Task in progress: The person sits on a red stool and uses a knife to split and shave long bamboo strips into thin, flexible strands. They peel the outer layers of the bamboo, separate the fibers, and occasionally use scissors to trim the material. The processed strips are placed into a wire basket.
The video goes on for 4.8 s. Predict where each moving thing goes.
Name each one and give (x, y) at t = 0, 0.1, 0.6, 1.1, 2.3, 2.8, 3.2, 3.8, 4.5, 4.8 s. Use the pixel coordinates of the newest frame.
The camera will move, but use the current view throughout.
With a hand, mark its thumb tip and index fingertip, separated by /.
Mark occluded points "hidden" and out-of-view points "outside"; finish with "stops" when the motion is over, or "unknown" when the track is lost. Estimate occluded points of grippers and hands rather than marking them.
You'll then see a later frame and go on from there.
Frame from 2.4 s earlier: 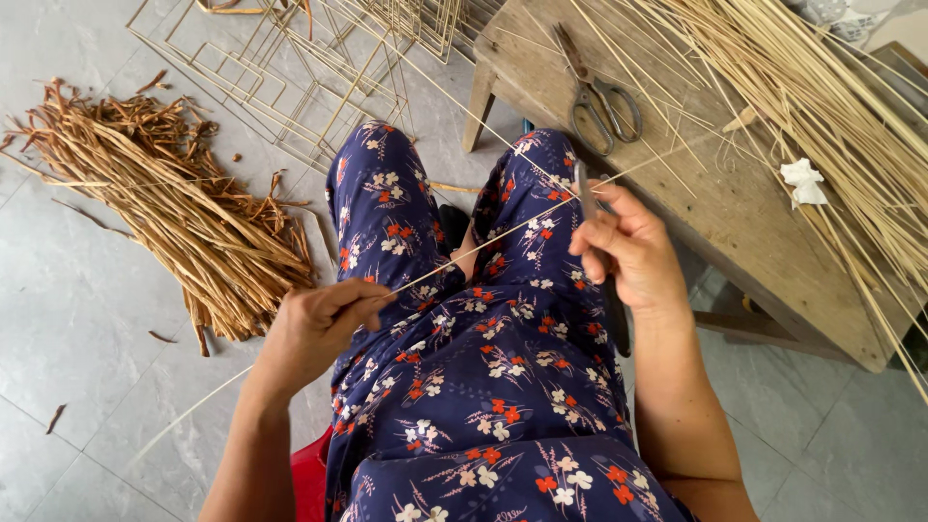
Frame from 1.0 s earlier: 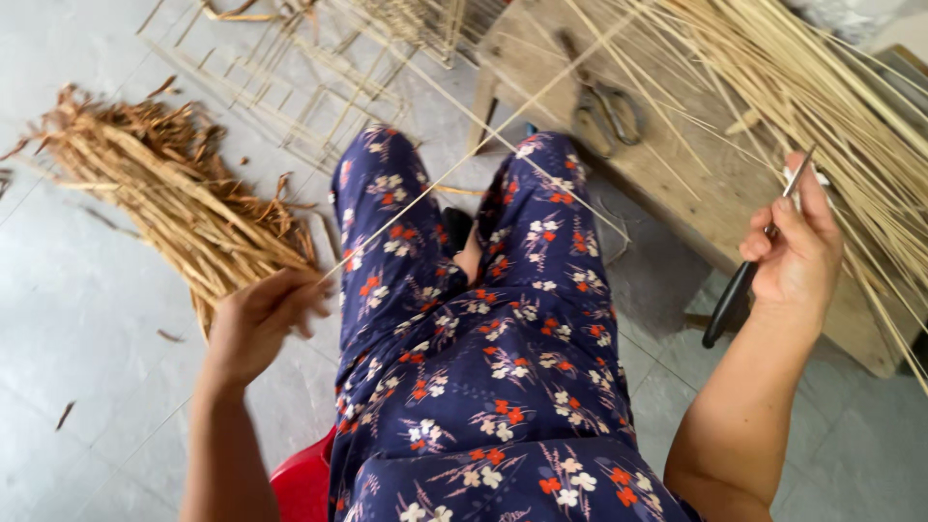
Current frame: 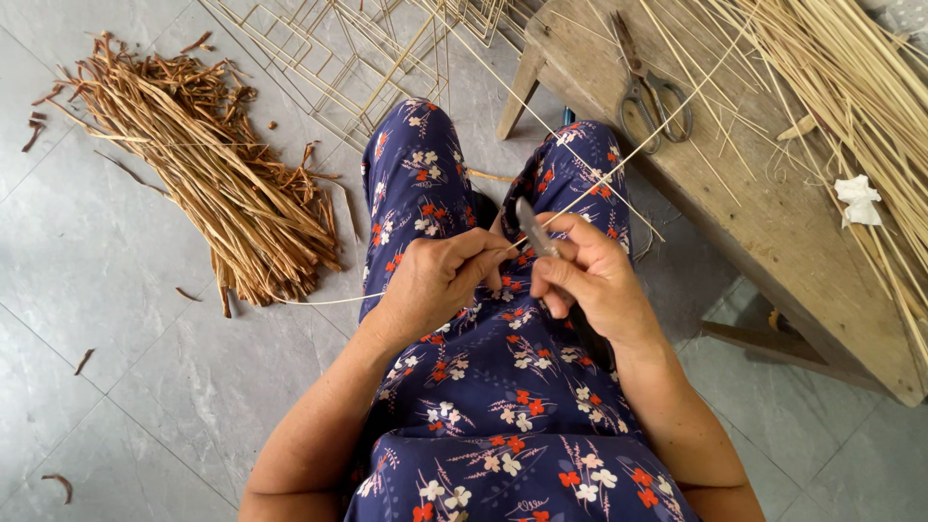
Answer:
black-handled knife: (561, 278) (573, 273) (621, 258) (651, 248) (789, 252) (754, 324) (728, 253) (677, 237) (583, 268) (619, 246)
long thin bamboo strip: (519, 244) (520, 243) (530, 244) (514, 245) (486, 254) (299, 187) outside outside (481, 178) (575, 183)
left hand: (498, 252)/(510, 248) (494, 256)/(507, 253) (464, 270)/(487, 262) (434, 275)/(459, 267) (361, 287)/(376, 277) (274, 213)/(289, 211) outside unknown
right hand: (542, 260)/(533, 228) (553, 254)/(546, 222) (605, 227)/(600, 199) (642, 208)/(638, 181) (816, 202)/(827, 185) (747, 283)/(758, 249) (715, 244)/(727, 202) (668, 241)/(658, 195) (574, 241)/(562, 160) (614, 221)/(595, 166)

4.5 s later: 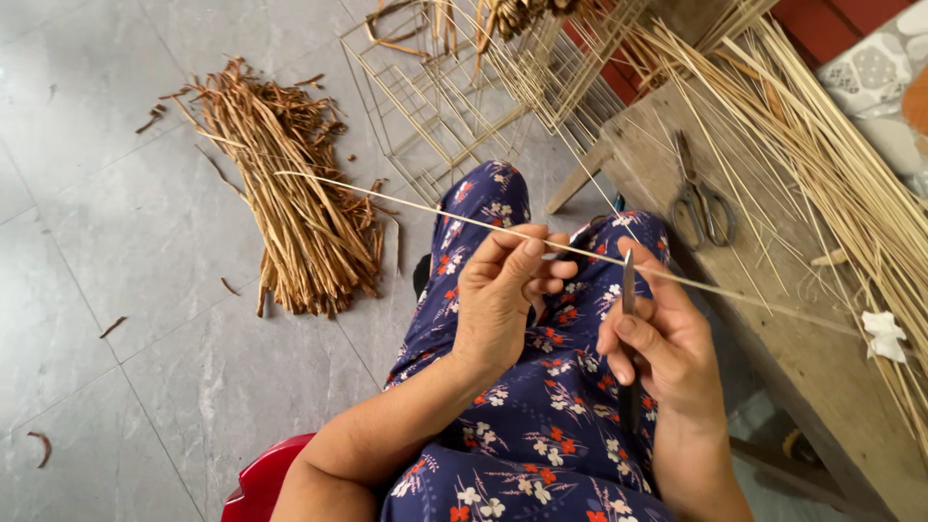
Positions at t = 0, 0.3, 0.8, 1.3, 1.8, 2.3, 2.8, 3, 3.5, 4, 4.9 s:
black-handled knife: (629, 341) (663, 330) (668, 354) (641, 344) (654, 345) (690, 342) (662, 337) (684, 341) (744, 348) (734, 348) (885, 410)
long thin bamboo strip: (558, 245) (633, 268) (663, 284) (655, 294) (649, 297) (620, 304) (640, 300) (604, 309) (569, 314) (596, 312) (478, 279)
left hand: (528, 244)/(541, 233) (573, 296)/(585, 291) (593, 299)/(605, 290) (593, 313)/(603, 300) (569, 319)/(579, 308) (536, 318)/(547, 306) (584, 317)/(605, 304) (562, 315)/(587, 307) (486, 318)/(507, 310) (543, 322)/(557, 310) (452, 297)/(467, 290)
right hand: (627, 315)/(627, 247) (663, 307)/(652, 259) (659, 326)/(666, 272) (627, 326)/(629, 297) (644, 320)/(644, 295) (688, 313)/(689, 293) (653, 314)/(655, 291) (679, 310)/(679, 291) (752, 313)/(754, 296) (743, 310)/(744, 292) (927, 375)/outside

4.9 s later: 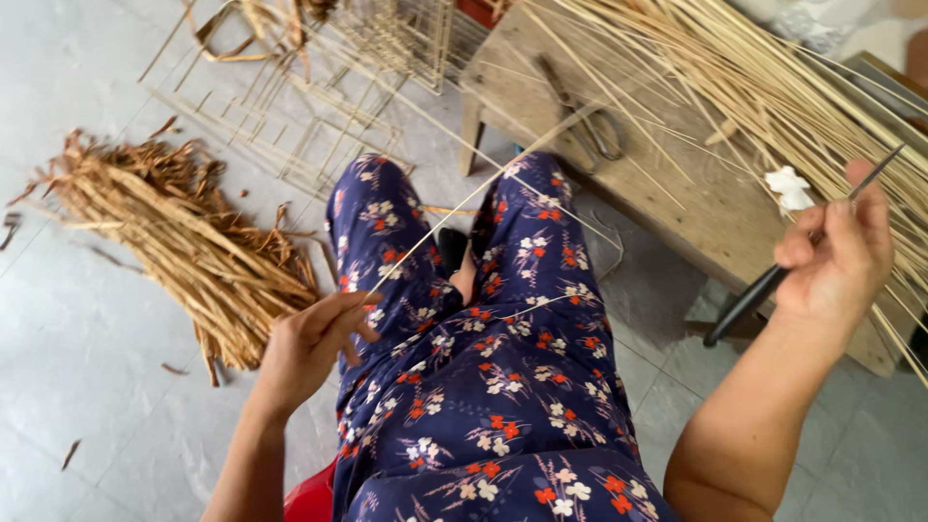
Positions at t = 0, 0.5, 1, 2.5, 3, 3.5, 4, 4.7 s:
black-handled knife: (798, 249) (540, 299) (720, 278) (484, 213) (507, 154) (618, 162) (560, 173) (501, 184)
long thin bamboo strip: (380, 283) (439, 298) (271, 331) (326, 212) (361, 206) (353, 210) (344, 215) (351, 189)
long thin bamboo strip: (432, 122) (432, 122) (432, 122) (432, 122) (443, 128) (594, 200) (507, 173) (420, 146)
left hand: (360, 314)/(374, 298) (441, 305)/(461, 291) (338, 303)/(363, 286) (422, 184)/(405, 165) (428, 173)/(423, 152) (421, 177)/(366, 139) (421, 177)/(383, 152) (406, 178)/(375, 159)
right hand: (823, 202)/(831, 180) (522, 282)/(498, 245) (745, 220)/(736, 193) (465, 226)/(475, 232) (490, 158)/(499, 155) (575, 140)/(569, 131) unknown

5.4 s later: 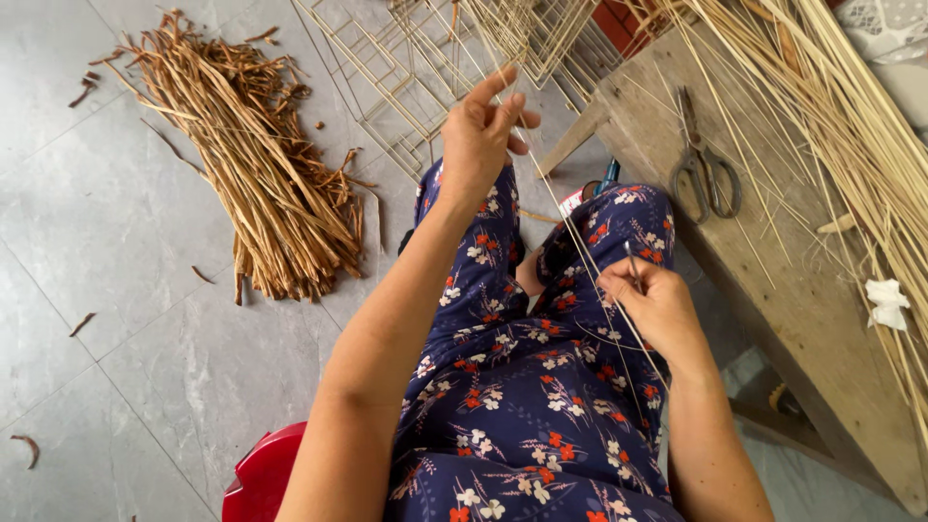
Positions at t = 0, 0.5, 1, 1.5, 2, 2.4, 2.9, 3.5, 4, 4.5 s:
black-handled knife: (638, 284) (620, 273) (660, 289) (862, 354) (736, 378) (676, 355) (691, 349) (681, 341) (704, 351) (699, 325)
long thin bamboo strip: (534, 162) (526, 150) (538, 164) (595, 206) (637, 240) (686, 278) (707, 287) (712, 289) (657, 311) (602, 322)
left hand: (523, 103)/(515, 75) (527, 167)/(514, 155) (524, 174)/(537, 133) (580, 206)/(586, 189) (606, 246)/(622, 230) (603, 286)/(622, 271) (584, 308)/(603, 292) (600, 318)/(612, 303) (589, 327)/(597, 316) (604, 339)/(612, 315)
right hand: (607, 278)/(606, 281) (596, 277)/(605, 257) (627, 284)/(629, 275) (824, 300)/(834, 292) (764, 346)/(735, 281) (664, 325)/(670, 275) (671, 315)/(685, 282) (658, 321)/(671, 285) (692, 313)/(703, 282) (696, 300)/(712, 273)

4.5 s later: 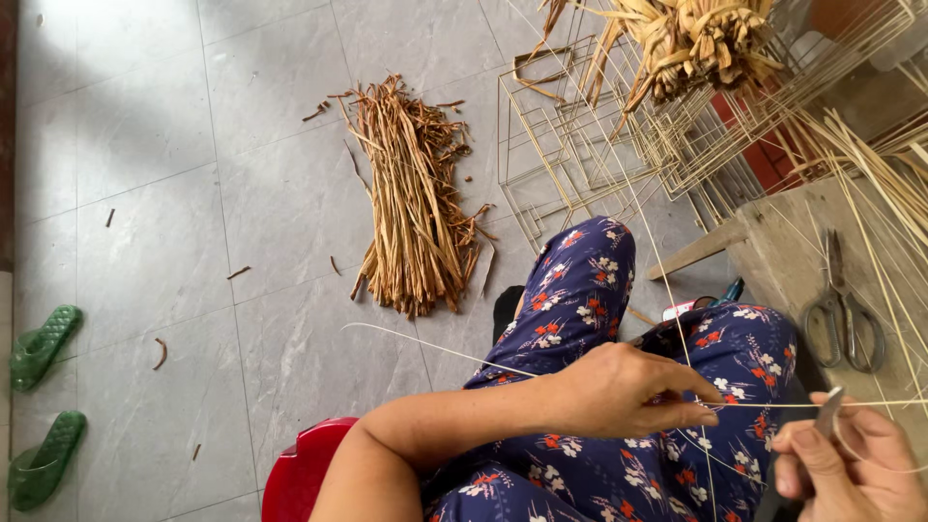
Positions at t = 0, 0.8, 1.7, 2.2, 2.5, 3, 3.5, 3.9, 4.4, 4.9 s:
black-handled knife: (805, 457) (816, 445) (876, 466) outside (904, 507) outside (826, 466) (802, 458) (877, 519) (791, 472)
long thin bamboo strip: (703, 405) (719, 394) (686, 402) (680, 396) (669, 388) (672, 360) (677, 350) (677, 311) (814, 219) (752, 344)
left hand: (702, 422)/(713, 403) (702, 401)/(710, 390) (661, 404)/(671, 396) (645, 396)/(655, 390) (646, 390)/(657, 383) (660, 369)/(668, 360) (720, 384)/(718, 372) (745, 368)/(759, 359) (758, 267)/(818, 213) (736, 346)/(763, 355)
right hand: (805, 428)/(828, 406) (800, 404)/(814, 382) (878, 416)/(895, 395) outside outside outside (786, 445)/(799, 444) (759, 439)/(766, 430) (878, 488)/(888, 456) (794, 439)/(793, 374)

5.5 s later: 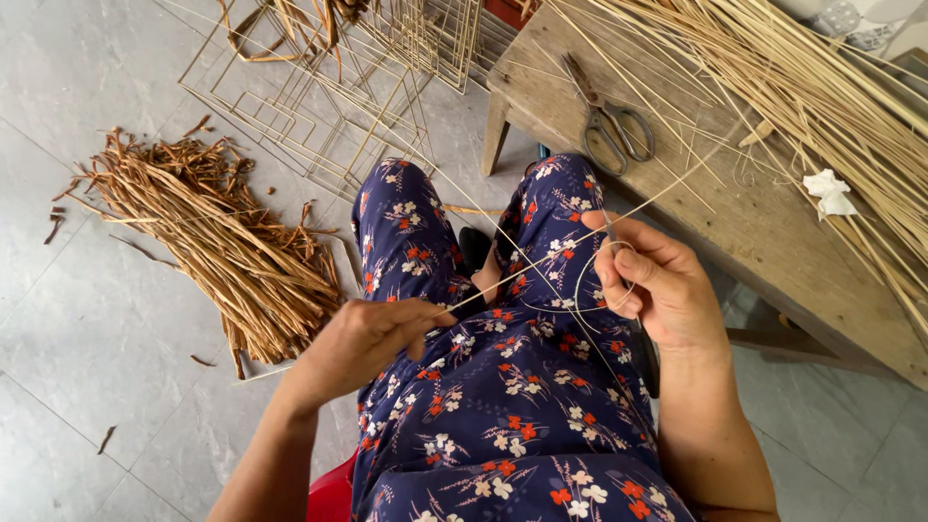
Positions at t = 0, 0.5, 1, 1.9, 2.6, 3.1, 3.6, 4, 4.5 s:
black-handled knife: (629, 297) (624, 311) (606, 317) (626, 305) (623, 297) (665, 305) (731, 291) (787, 295) (712, 290)
long thin bamboo strip: (500, 283) (508, 285) (515, 282) (528, 274) (550, 263) (521, 267) (476, 288) (392, 276) (401, 296)
left hand: (430, 320)/(452, 315) (449, 317)/(464, 308) (456, 322)/(467, 303) (457, 304)/(470, 293) (476, 300)/(490, 293) (434, 315)/(446, 295) (408, 312)/(422, 303) (368, 300)/(380, 290) (417, 296)/(424, 276)
right hand: (619, 255)/(589, 222) (611, 267)/(584, 234) (589, 277)/(562, 246) (611, 268)/(588, 235) (612, 259)/(589, 227) (664, 246)/(645, 213) (750, 238)/(734, 202) (803, 245)/(818, 202) (695, 266)/(717, 234)

